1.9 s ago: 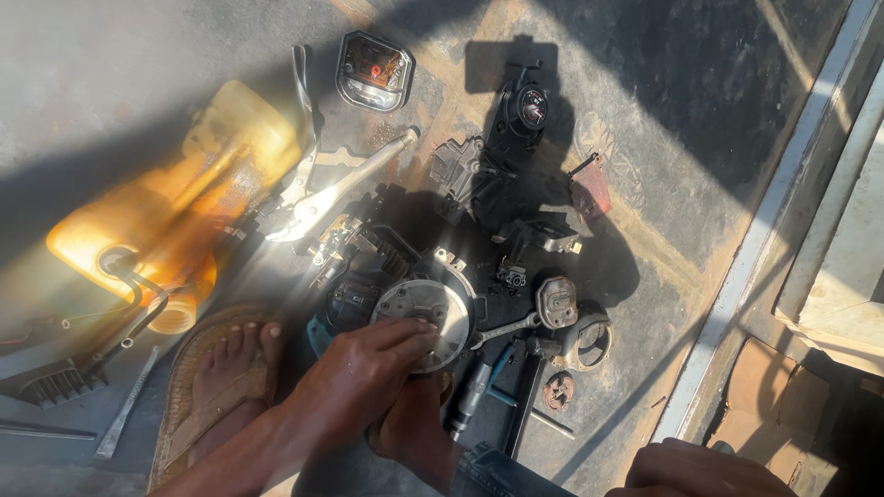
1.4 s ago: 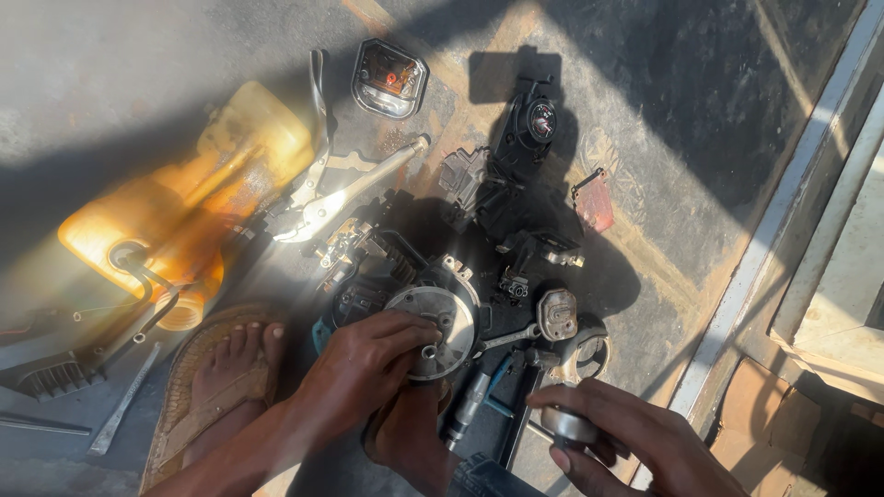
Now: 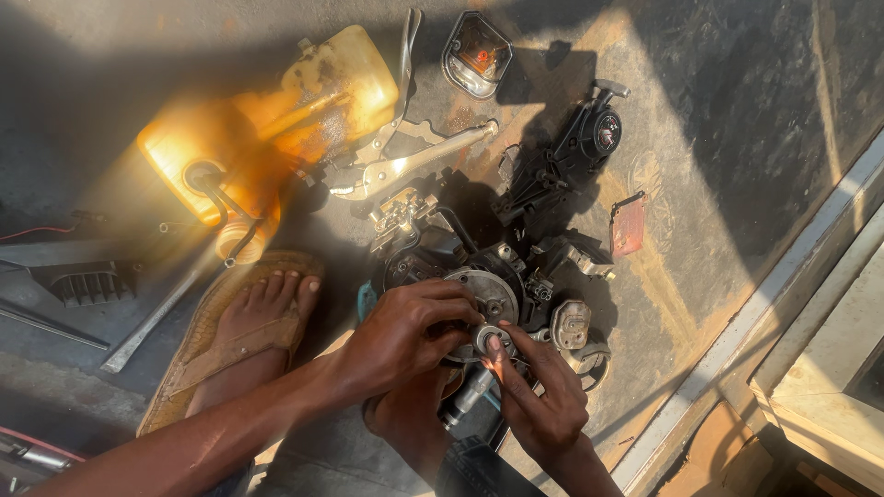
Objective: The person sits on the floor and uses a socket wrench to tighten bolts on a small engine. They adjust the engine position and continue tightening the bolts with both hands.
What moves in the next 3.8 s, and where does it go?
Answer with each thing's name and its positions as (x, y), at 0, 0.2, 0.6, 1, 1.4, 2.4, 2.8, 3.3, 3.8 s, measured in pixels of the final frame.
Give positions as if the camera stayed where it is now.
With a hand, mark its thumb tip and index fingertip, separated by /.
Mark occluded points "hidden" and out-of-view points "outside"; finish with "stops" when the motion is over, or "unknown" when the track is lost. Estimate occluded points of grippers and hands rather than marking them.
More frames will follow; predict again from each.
metal ratchet socket wrench: (497, 351) (495, 351) (488, 355) (484, 353) (484, 352) (497, 350) (499, 349) (503, 382) (502, 348)
left hand: (468, 342)/(483, 323) (462, 343)/(480, 324) (460, 342)/(474, 320) (459, 343)/(472, 321) (456, 345)/(485, 323) (486, 329)/(493, 319) (479, 327)/(493, 315) (489, 327)/(491, 323) (477, 334)/(493, 322)
right hand: (497, 357)/(494, 334) (491, 364)/(487, 347) (481, 366)/(478, 352) (479, 369)/(473, 346) (474, 363)/(475, 341) (486, 365)/(480, 338) (477, 359)/(482, 341) (495, 351)/(500, 331) (497, 344)/(494, 329)

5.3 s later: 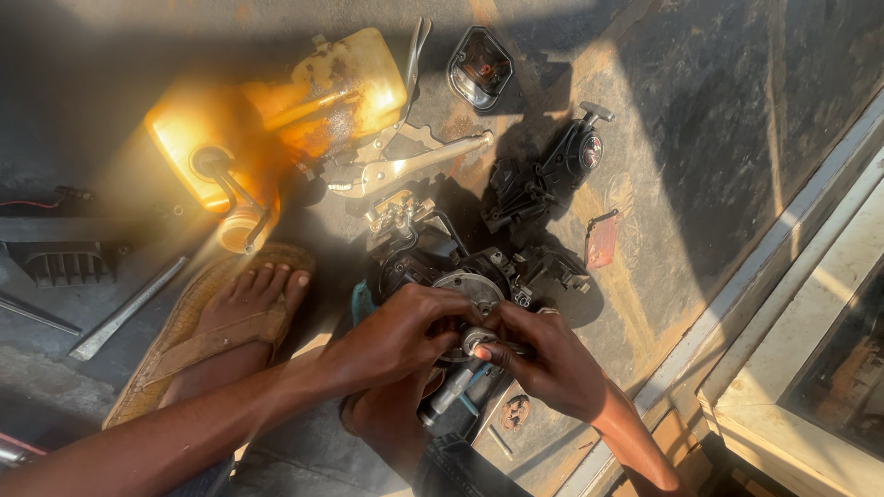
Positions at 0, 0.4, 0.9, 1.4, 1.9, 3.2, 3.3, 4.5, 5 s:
metal ratchet socket wrench: (497, 345) (507, 350) (487, 346) (495, 311) (509, 330) (521, 323) stops
left hand: (459, 342)/(481, 325) (436, 376)/(493, 290) (442, 377)/(485, 268) (446, 375)/(480, 272) (448, 366)/(487, 272) (441, 381)/(491, 268) (441, 381)/(492, 268) (440, 372)/(491, 269) (435, 373)/(494, 271)
right hand: (483, 352)/(480, 334) (490, 370)/(498, 334) (459, 353)/(480, 327) (450, 327)/(470, 318) (456, 341)/(478, 319) (493, 355)/(501, 337) (493, 355)/(501, 337) (501, 352)/(501, 325) (484, 361)/(493, 320)

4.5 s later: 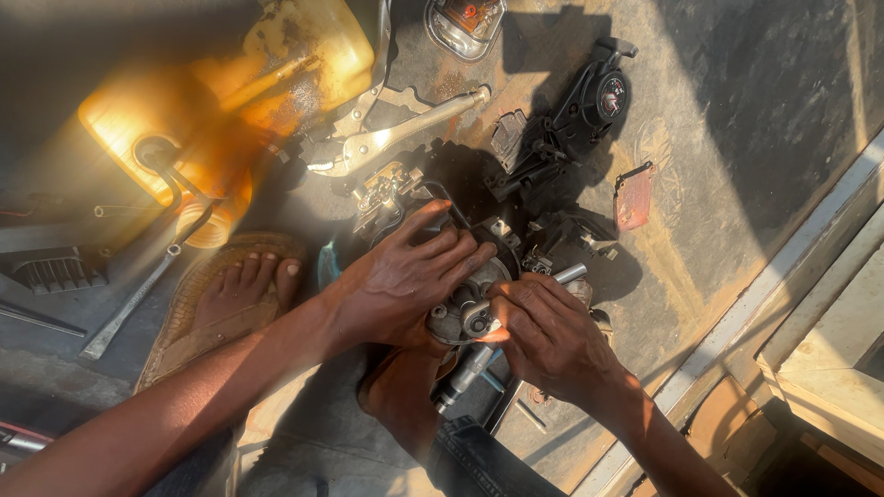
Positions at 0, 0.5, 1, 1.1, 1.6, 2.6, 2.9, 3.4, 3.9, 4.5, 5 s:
metal ratchet socket wrench: (519, 300) (517, 301) (512, 312) (509, 318) (505, 322) (513, 308) (514, 307) stops
left hand: (438, 356)/(485, 242) (432, 357)/(489, 245) (478, 370)/(495, 259) (485, 361)/(492, 276) (471, 349)/(476, 306) (472, 349)/(472, 307) stops
right hand: (501, 333)/(497, 304) (476, 345)/(484, 300) (490, 339)/(491, 294) (496, 338)/(494, 297) (501, 343)/(496, 315) (503, 329)/(493, 308) (511, 332)/(500, 314) (504, 332)/(494, 304) (505, 335)/(513, 332) (496, 334)/(499, 330) (500, 331)/(508, 331)

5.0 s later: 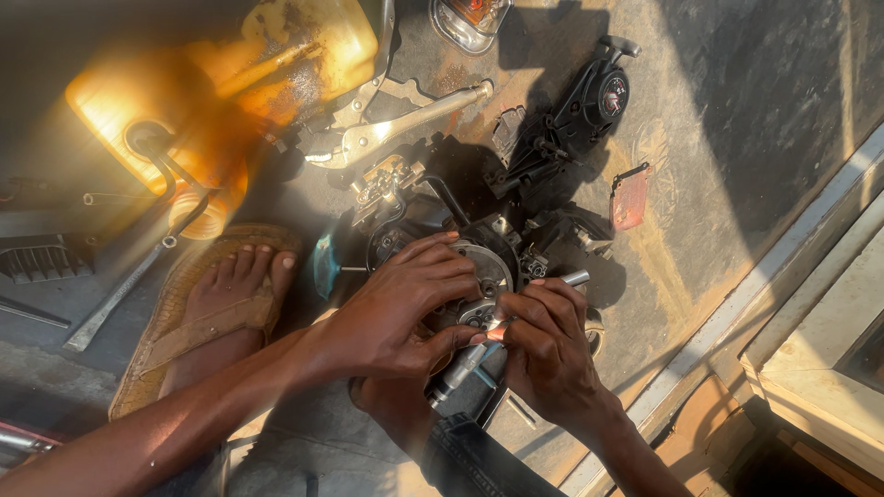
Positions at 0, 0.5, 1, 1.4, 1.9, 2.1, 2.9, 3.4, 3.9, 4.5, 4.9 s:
metal ratchet socket wrench: (519, 301) (518, 302) (515, 306) (512, 312) (506, 322) (507, 312) (546, 378) (525, 344) (512, 357) (532, 346) (502, 333)
left hand: (480, 346)/(478, 301) (480, 346)/(479, 304) (468, 347)/(481, 299) (454, 322)/(479, 305) (458, 316)/(481, 300) (460, 316)/(481, 299) (451, 318)/(480, 305) (487, 367)/(517, 308) (459, 369)/(515, 331) (445, 335)/(500, 293) (447, 331)/(471, 298)
right hand: (500, 330)/(510, 330) (501, 327)/(504, 331) (484, 344)/(490, 292) (455, 335)/(478, 294) (461, 337)/(485, 307) (483, 334)/(491, 306) (516, 382)/(524, 310) (520, 353)/(526, 322) (514, 362)/(504, 335) (526, 356)/(517, 336) (495, 333)/(481, 328)

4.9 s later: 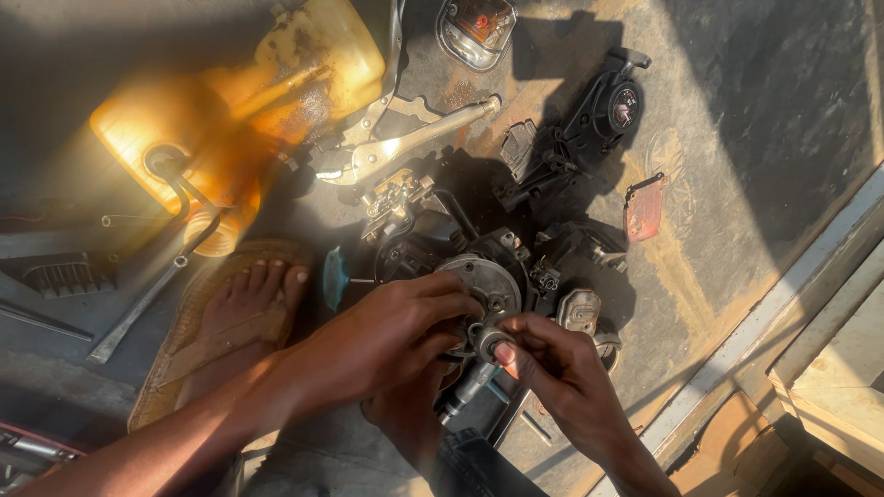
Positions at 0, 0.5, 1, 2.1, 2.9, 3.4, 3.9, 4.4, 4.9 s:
teal-handled screwdriver: (337, 279) (337, 279) (337, 279) (337, 279) (345, 317) (353, 320) (362, 316) (374, 308) (368, 309)
left hand: (454, 345)/(479, 312) (462, 342)/(488, 315) (463, 349)/(496, 318) (355, 317)/(336, 245) (346, 341)/(328, 286) (343, 339)/(351, 288) (368, 338)/(371, 288) (384, 322)/(381, 239) (380, 323)/(371, 261)
right hand: (503, 348)/(490, 343) (491, 347)/(490, 338) (486, 348)/(484, 327) (485, 340)/(488, 328) (488, 342)/(494, 331) (492, 341)/(489, 324) (485, 336)/(481, 314) (488, 346)/(479, 318) (492, 342)/(483, 308)

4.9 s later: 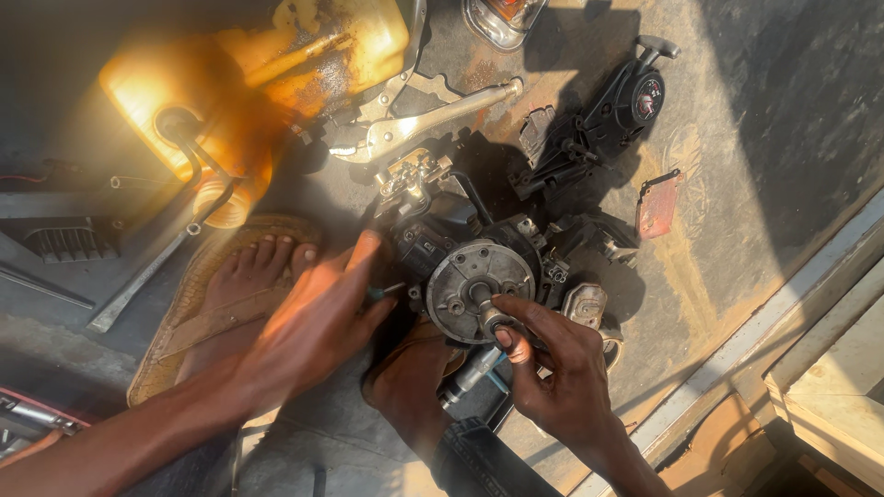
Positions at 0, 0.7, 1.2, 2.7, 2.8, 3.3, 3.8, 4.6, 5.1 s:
metal ratchet socket wrench: (515, 337) (525, 333) (527, 333) (536, 323) (539, 324) (536, 323) (541, 318) (543, 292) (544, 291)
small engine with round flywheel: (460, 260) (460, 260) (460, 260) (473, 255) (473, 252) (470, 249) (475, 245) (486, 242) (484, 241)
teal-handled screwdriver: (377, 293) (325, 270) (326, 288) (357, 302) (359, 292) (365, 277) (361, 270) (353, 212) hidden
left hand: (386, 308)/(380, 244) (312, 284)/(320, 251) (322, 300)/(328, 267) (363, 301)/(358, 270) (361, 299)/(357, 266) (360, 289)/(336, 233) (378, 276)/(375, 237) (461, 324)/(474, 177) (433, 289)/(494, 178)
right hand: (501, 333)/(494, 297) (514, 329)/(502, 297) (516, 330)/(503, 296) (523, 321)/(519, 295) (522, 320)/(517, 295) (519, 317)/(514, 291) (523, 308)/(517, 287) (540, 286)/(538, 261) (514, 280)/(535, 274)

